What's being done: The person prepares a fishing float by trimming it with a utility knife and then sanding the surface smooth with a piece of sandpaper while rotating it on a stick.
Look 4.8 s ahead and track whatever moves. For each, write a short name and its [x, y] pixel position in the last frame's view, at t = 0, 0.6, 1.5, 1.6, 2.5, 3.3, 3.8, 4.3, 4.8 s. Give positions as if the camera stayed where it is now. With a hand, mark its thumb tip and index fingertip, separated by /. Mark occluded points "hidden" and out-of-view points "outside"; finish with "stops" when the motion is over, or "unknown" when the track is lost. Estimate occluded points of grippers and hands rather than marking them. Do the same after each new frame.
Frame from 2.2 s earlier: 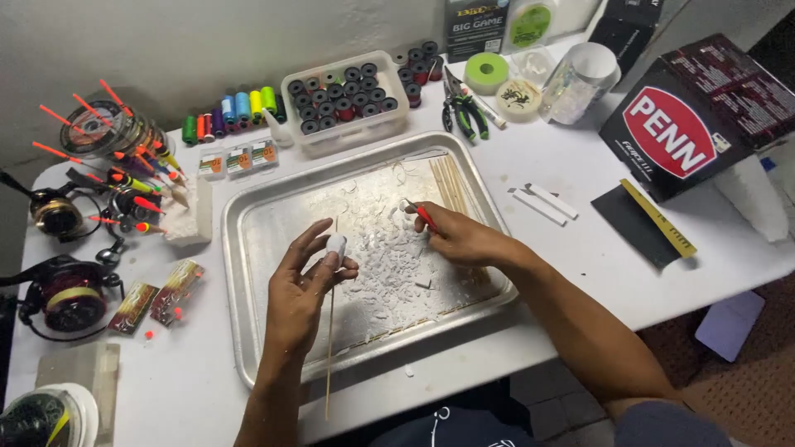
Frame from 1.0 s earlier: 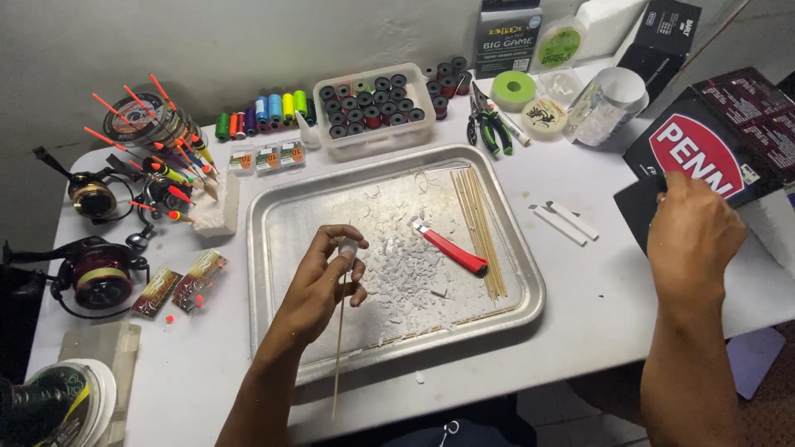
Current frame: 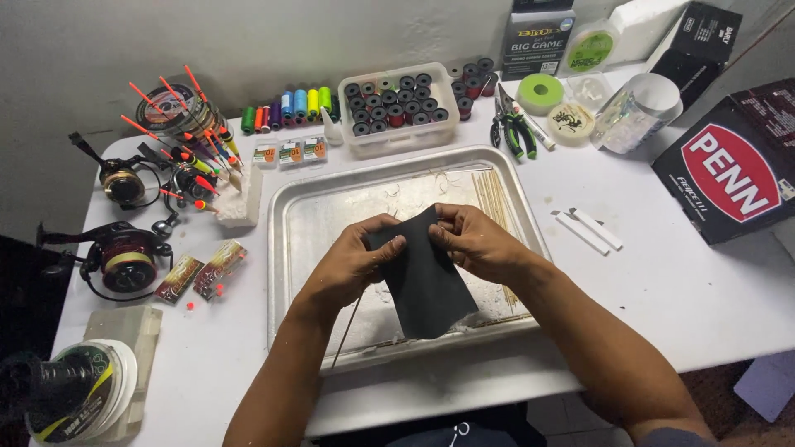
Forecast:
white foam float on a wooden stick: [358, 303] [340, 308] [337, 320] [335, 322] [359, 299] [355, 301] [357, 316] [356, 330] [353, 332]
red utility knife: hidden hidden [455, 230] [462, 231] [411, 220] [423, 202] [414, 217] stops
black sandpaper sheet with yellow backing: [422, 276] [422, 269] [386, 248] [382, 247] [388, 239] [393, 224] stops
left hand: [410, 237]/[412, 235] [400, 233]/[402, 227] [367, 214]/[370, 210] [363, 212]/[368, 205] [387, 208]/[377, 205] [371, 208]/[371, 201] [373, 204]/[372, 200] [374, 204]/[376, 195] [374, 205]/[381, 197]
right hand: [431, 229]/[422, 223] [426, 223]/[418, 210] [455, 239]/[464, 236] [457, 230]/[460, 226] [407, 247]/[396, 201] [426, 226]/[414, 201] [418, 241]/[420, 220] [416, 245]/[415, 214] [418, 247]/[418, 216]

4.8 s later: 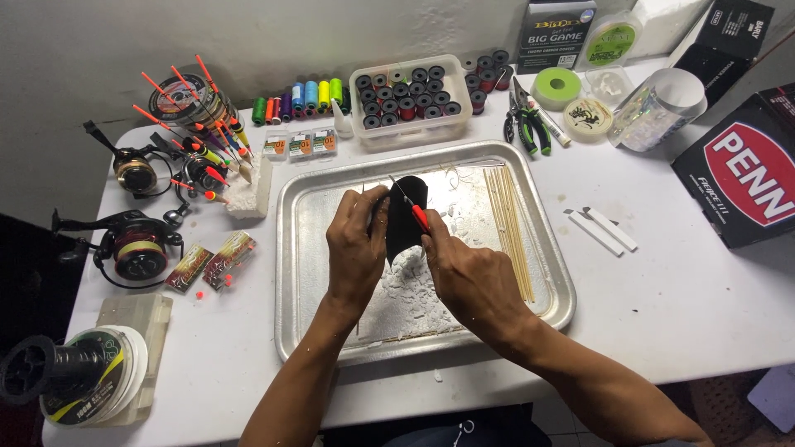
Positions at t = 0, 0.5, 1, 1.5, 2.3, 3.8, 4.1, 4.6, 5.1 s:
white foam float on a wooden stick: [358, 328] [360, 330] [363, 332] [358, 321] [351, 306] [343, 284] [329, 284] [312, 283] [361, 272]
red utility knife: [420, 216] [421, 215] [425, 213] [479, 182] [461, 202] [436, 290] [468, 308] [544, 167] [512, 169]
black sandpaper sheet with yellow backing: [404, 223] [410, 223] [407, 226] [401, 233] [427, 248] [420, 256] [428, 275] [486, 198] [463, 201]
small black and yellow sandpaper piece: hidden hidden hidden hidden hidden [368, 228] [353, 229] [332, 233] [373, 230]
left hand: [382, 200]/[389, 192] [390, 207]/[399, 199] [385, 200]/[388, 198] [378, 203]/[382, 195] [408, 221]/[408, 203] [364, 186]/[365, 198] [335, 178]/[340, 193] [303, 177]/[309, 182] [345, 187]/[335, 194]
right hand: [425, 244]/[426, 212] [426, 243]/[429, 215] [429, 234]/[430, 212] [485, 196]/[485, 186] [450, 226]/[451, 206] [425, 277]/[430, 283] [447, 299]/[448, 306] [520, 172]/[518, 161] [499, 182]/[512, 170]

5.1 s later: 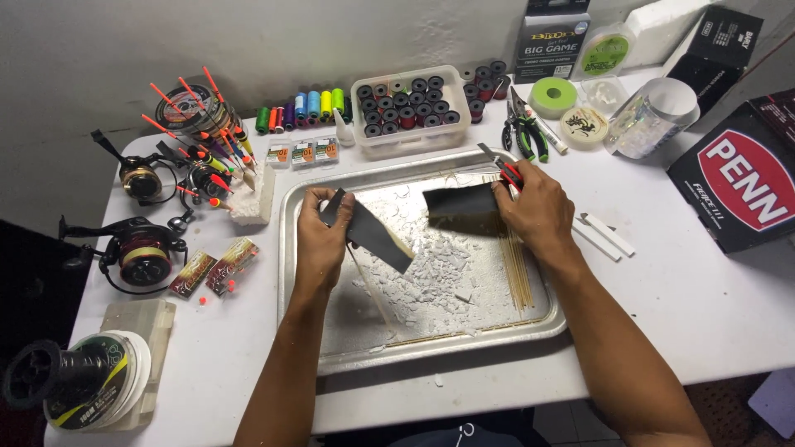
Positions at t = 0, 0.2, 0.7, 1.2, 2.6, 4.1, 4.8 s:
white foam float on a wooden stick: [364, 276] [361, 279] [380, 298] [372, 322] [356, 342] [364, 314] [354, 301]
red utility knife: [511, 175] [514, 171] [454, 202] [428, 231] [428, 231] [447, 224] [488, 184]
small black and yellow sandpaper piece: [375, 235] [378, 220] [410, 223] [391, 219] [402, 221] [410, 246] [381, 229]
small black sandpaper offcut: hidden hidden hidden hidden hidden [438, 238] [471, 202]
left hand: [348, 192]/[339, 199] [356, 195]/[343, 199] [407, 214]/[404, 217] [389, 206]/[391, 207] [398, 215]/[404, 218] [422, 225]/[428, 234] [390, 208]/[388, 218]
right hand: [498, 187]/[511, 176] [490, 182]/[519, 172] [431, 216]/[437, 201] [425, 239]/[432, 234] [427, 242]/[437, 242] [442, 237]/[446, 236] [474, 202]/[484, 191]

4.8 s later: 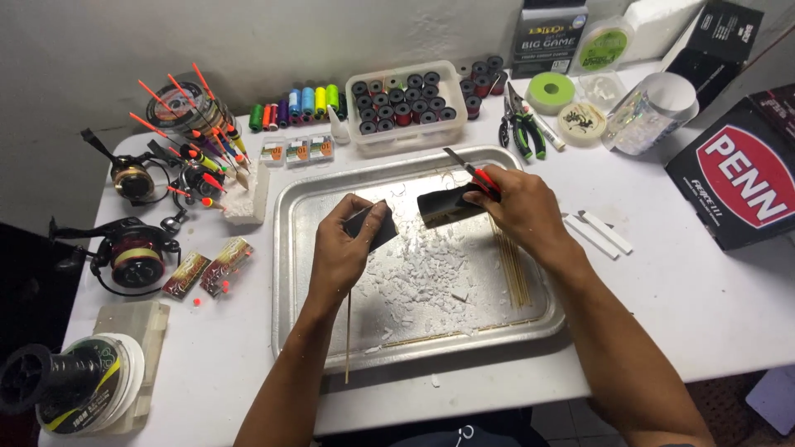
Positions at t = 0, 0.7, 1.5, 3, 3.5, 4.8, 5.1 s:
white foam float on a wooden stick: [349, 300] [346, 292] [357, 291] [417, 301] [424, 313] [411, 301] [404, 310]
red utility knife: [484, 180] [455, 168] [461, 209] [477, 220] stops
black sandpaper sheet with yellow backing: [447, 207] [448, 197] [451, 176] stops
small black and yellow sandpaper piece: [376, 227] [364, 227] [377, 225] [431, 235] [436, 232] [416, 236] [422, 224]
small black sandpaper offcut: [467, 199] [472, 184] [479, 166] stops
left hand: [385, 206]/[383, 216] [365, 204]/[370, 207] [372, 212]/[374, 208] [410, 230]/[416, 209] [418, 246]/[415, 206] [408, 233]/[411, 213] [408, 236]/[413, 217]
right hand: [471, 199]/[481, 187] [463, 188]/[457, 163] [468, 215]/[467, 200] [425, 241]/[422, 209] [445, 232]/[450, 235] [426, 242]/[414, 238] [435, 240]/[422, 233]

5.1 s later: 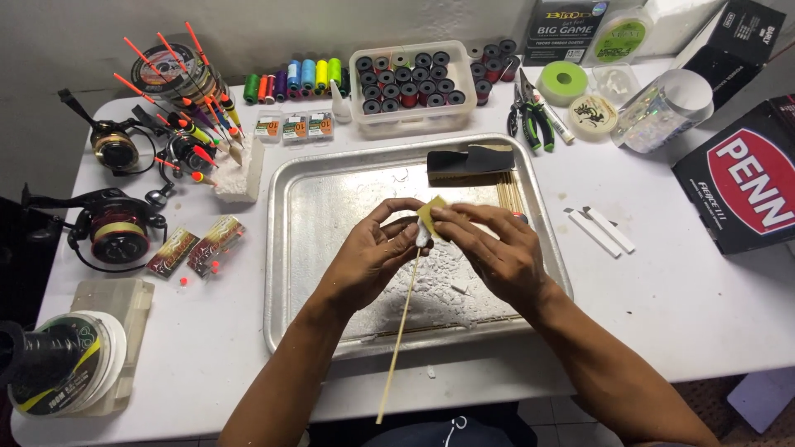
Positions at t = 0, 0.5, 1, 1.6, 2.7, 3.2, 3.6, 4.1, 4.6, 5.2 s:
white foam float on a wooden stick: [407, 304] [397, 304] [400, 304] [398, 305] [402, 311] [393, 311] stops
small black and yellow sandpaper piece: [434, 216] [423, 236] [437, 217] [445, 202] [440, 228] [421, 246] [431, 230] [427, 230] [432, 225] [434, 224]
left hand: [417, 227]/[421, 207] [409, 229]/[418, 209] [415, 232]/[424, 210] [410, 227]/[418, 208] [418, 237]/[428, 218] [410, 245]/[419, 228] stops
right hand: [446, 234]/[434, 226] [437, 243]/[420, 232] [449, 229]/[441, 212] [455, 214]/[440, 197] [450, 237]/[440, 232] [427, 271]/[412, 265] [439, 255]/[423, 250] [440, 251]/[421, 244] [444, 246]/[429, 239] [448, 247]/[434, 236]

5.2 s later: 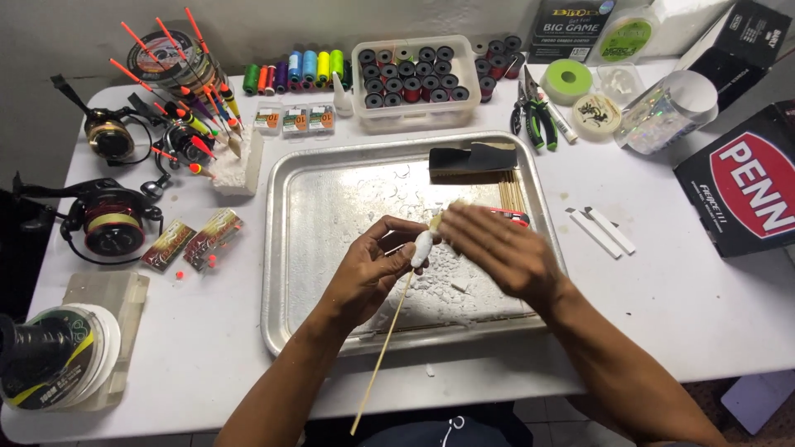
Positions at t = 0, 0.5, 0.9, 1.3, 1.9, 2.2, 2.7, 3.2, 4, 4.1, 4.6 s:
small black and yellow sandpaper piece: [440, 222] [435, 230] [444, 221] [438, 225] [453, 216] [423, 253] [426, 250] [435, 235] [425, 252] [441, 230] [447, 228]
right hand: [454, 246]/[440, 234] [452, 254]/[436, 246] [450, 248]/[434, 240] [452, 246]/[436, 239] [460, 236]/[448, 226] [435, 278]/[416, 277] [440, 273]/[419, 271] [445, 262]/[429, 256] [440, 278]/[421, 275] [452, 256]/[434, 252] [461, 255]/[444, 249]

